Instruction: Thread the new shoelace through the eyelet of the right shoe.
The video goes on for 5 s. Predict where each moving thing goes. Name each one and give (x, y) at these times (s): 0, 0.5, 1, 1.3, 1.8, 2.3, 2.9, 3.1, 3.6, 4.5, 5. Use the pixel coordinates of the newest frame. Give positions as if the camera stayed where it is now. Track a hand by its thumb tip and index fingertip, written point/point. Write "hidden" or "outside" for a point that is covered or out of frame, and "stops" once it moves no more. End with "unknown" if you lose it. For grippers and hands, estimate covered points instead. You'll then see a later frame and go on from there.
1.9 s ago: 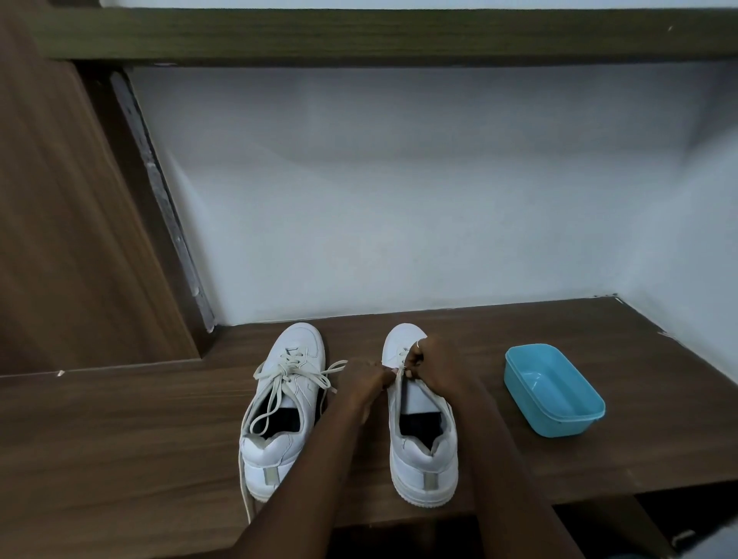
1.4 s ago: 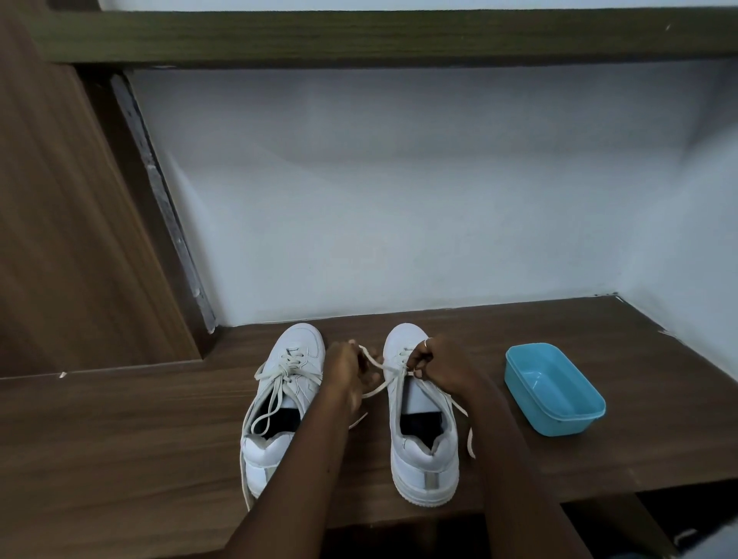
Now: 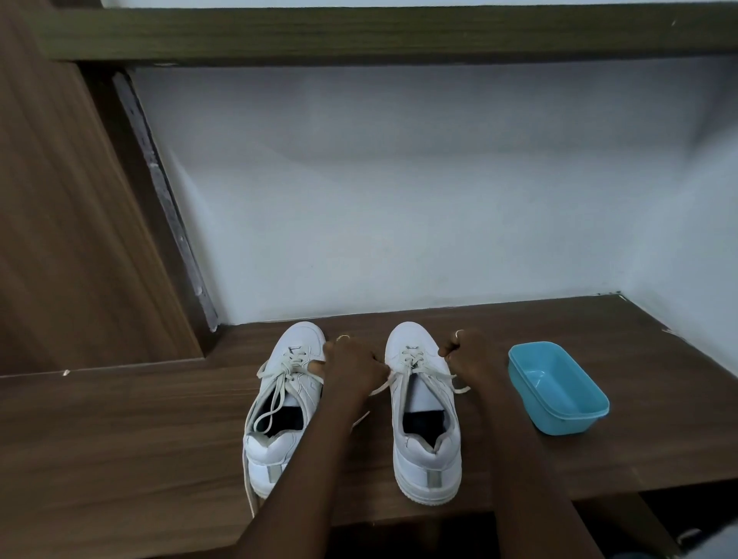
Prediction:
white shoelace: (407, 370) (407, 370) (408, 370) (401, 371) (410, 370) (402, 370) (406, 370) (405, 376) (403, 374) (382, 357) (404, 348)
left hand: (379, 365)/(376, 371) (339, 363)/(335, 359) (379, 360)/(383, 358) unknown
right hand: (460, 353)/(443, 354) (463, 352)/(456, 354) (460, 351)/(458, 354) (457, 348)/(463, 352) (460, 353)/(454, 360) (460, 351)/(452, 359) (442, 362)/(426, 369) (439, 357)/(425, 355) (441, 364)/(418, 366) (402, 353)/(390, 359) (396, 310)/(393, 297)

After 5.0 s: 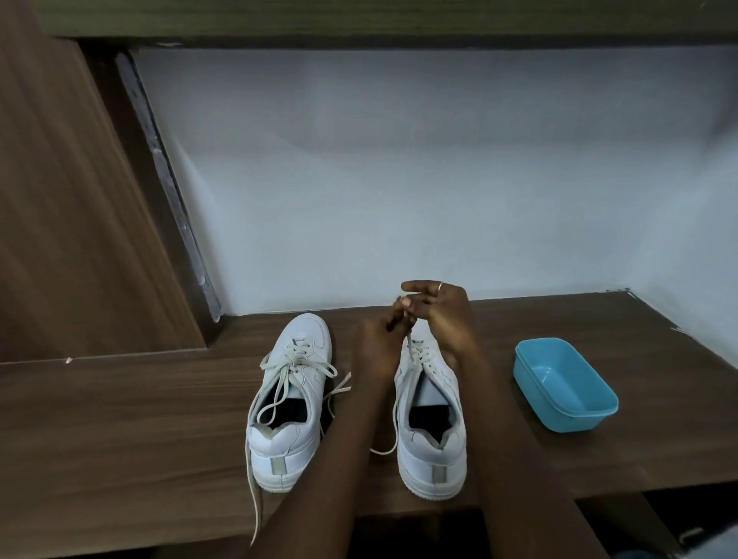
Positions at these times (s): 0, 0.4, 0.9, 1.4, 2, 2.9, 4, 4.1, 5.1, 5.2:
white shoelace: (411, 341) (407, 328) (428, 349) (408, 307) (372, 309) (396, 368) (407, 403) (408, 404) (432, 360) (435, 360)
left hand: (409, 314)/(411, 320) (378, 354)/(382, 363) (403, 357)/(410, 329) (396, 310)/(400, 309) (320, 320)/(330, 323) (410, 310)/(418, 317) (434, 361)/(420, 368) stops
right hand: (403, 303)/(401, 289) (436, 282)/(439, 268) (461, 279)/(473, 273) (444, 284)/(460, 278) (506, 282)/(516, 275) (420, 314)/(418, 306) (455, 382)/(445, 371) (455, 384)/(447, 372) (456, 369)/(451, 369) (456, 366)/(456, 370)

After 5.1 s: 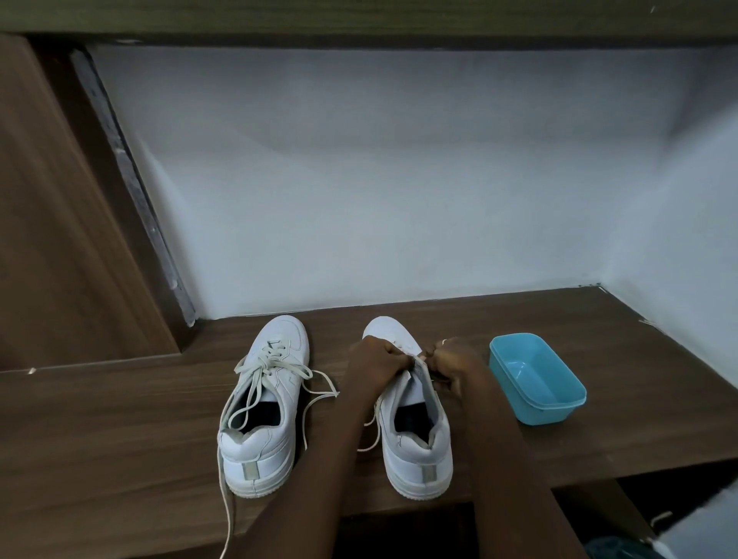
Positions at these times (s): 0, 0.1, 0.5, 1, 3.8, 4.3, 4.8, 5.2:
white shoelace: (406, 358) (409, 358) (401, 362) (413, 355) (392, 360) (401, 362) (388, 359) (385, 359)
white sneaker: (412, 409) (411, 409) (394, 408) stops
left hand: (406, 359)/(396, 374) (407, 358)/(398, 369) (396, 344)/(396, 353) (390, 347)/(387, 357) (383, 340)/(391, 340) (387, 349)/(397, 344) (378, 359)/(365, 372) (373, 366)/(365, 387)
right hand: (430, 367)/(425, 366) (431, 364)/(430, 367) (422, 357)/(411, 365) (507, 340)/(499, 331) (412, 369)/(409, 363) (430, 360)/(424, 359) unknown

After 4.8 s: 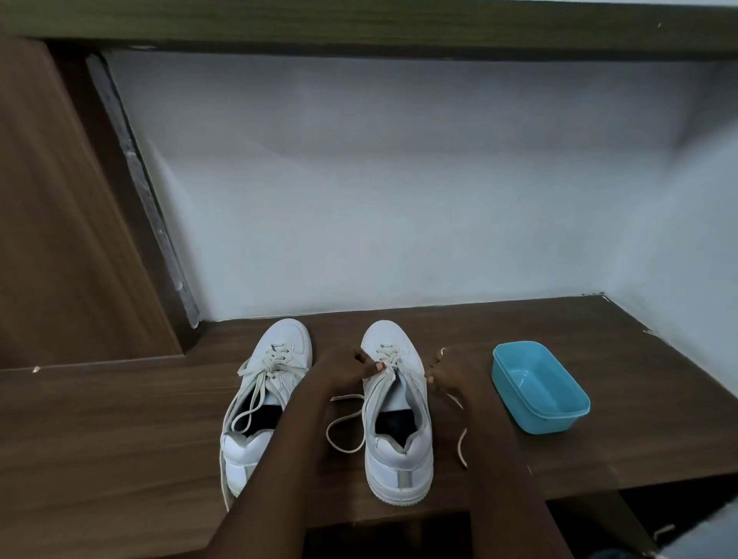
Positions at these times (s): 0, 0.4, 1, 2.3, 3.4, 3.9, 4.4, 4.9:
white shoelace: (392, 364) (389, 364) (381, 365) (371, 342) (413, 342) (383, 310) (382, 320) (389, 357)
left hand: (381, 364)/(369, 377) (376, 372)/(368, 392) (356, 366)/(364, 376) (379, 340)/(388, 331) (394, 317)/(399, 303) (354, 318)/(366, 324) (344, 297)/(349, 291) (388, 331)/(396, 331)

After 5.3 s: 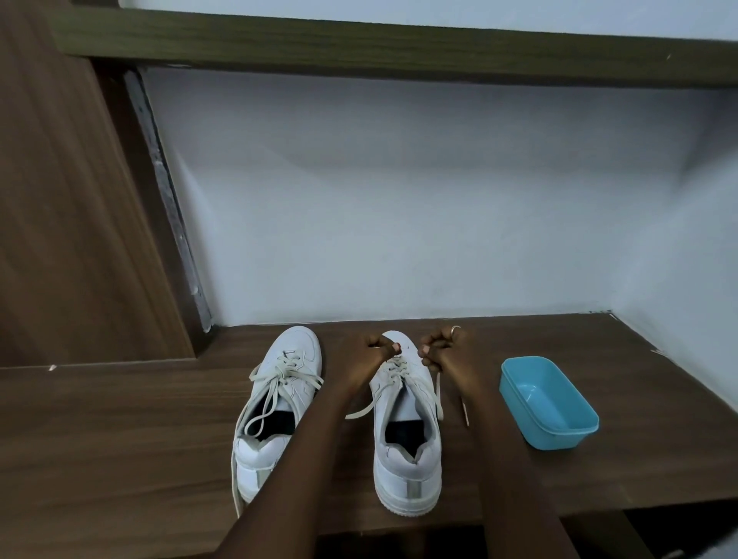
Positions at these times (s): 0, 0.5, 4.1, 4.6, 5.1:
white shoelace: (397, 369) (417, 380) (436, 392) stops
left hand: (396, 344)/(398, 354) (410, 377)/(408, 387) (393, 358)/(401, 359) (397, 358)/(403, 351) (396, 371)/(399, 371)
right hand: (426, 352)/(424, 347) (427, 395)/(420, 383) unknown

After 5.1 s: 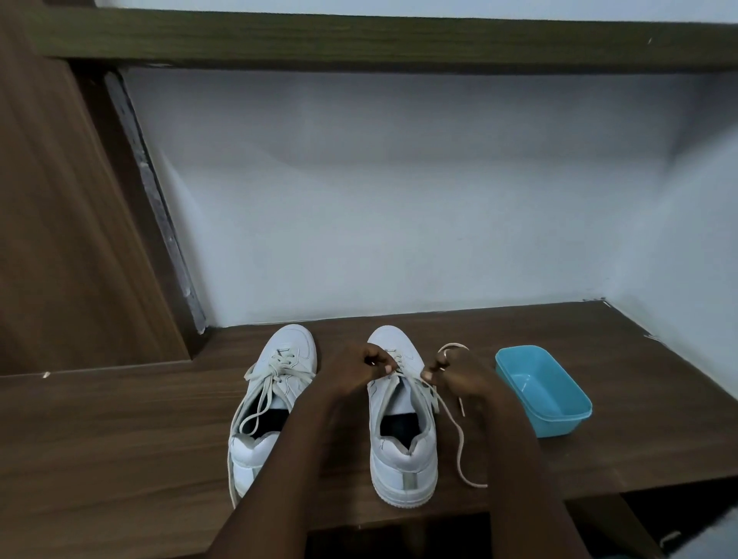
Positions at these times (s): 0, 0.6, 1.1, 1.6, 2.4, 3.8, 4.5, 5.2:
white shoelace: (427, 385) (432, 397) (431, 399) (431, 399) (411, 375) (439, 376) (450, 374) (451, 377)
left hand: (389, 365)/(394, 365) (379, 364)/(395, 368) (393, 393)/(375, 382) (393, 392)/(371, 401) (384, 364)/(387, 358) (453, 342)/(448, 346) (454, 336)/(452, 344) (455, 346)/(445, 366)

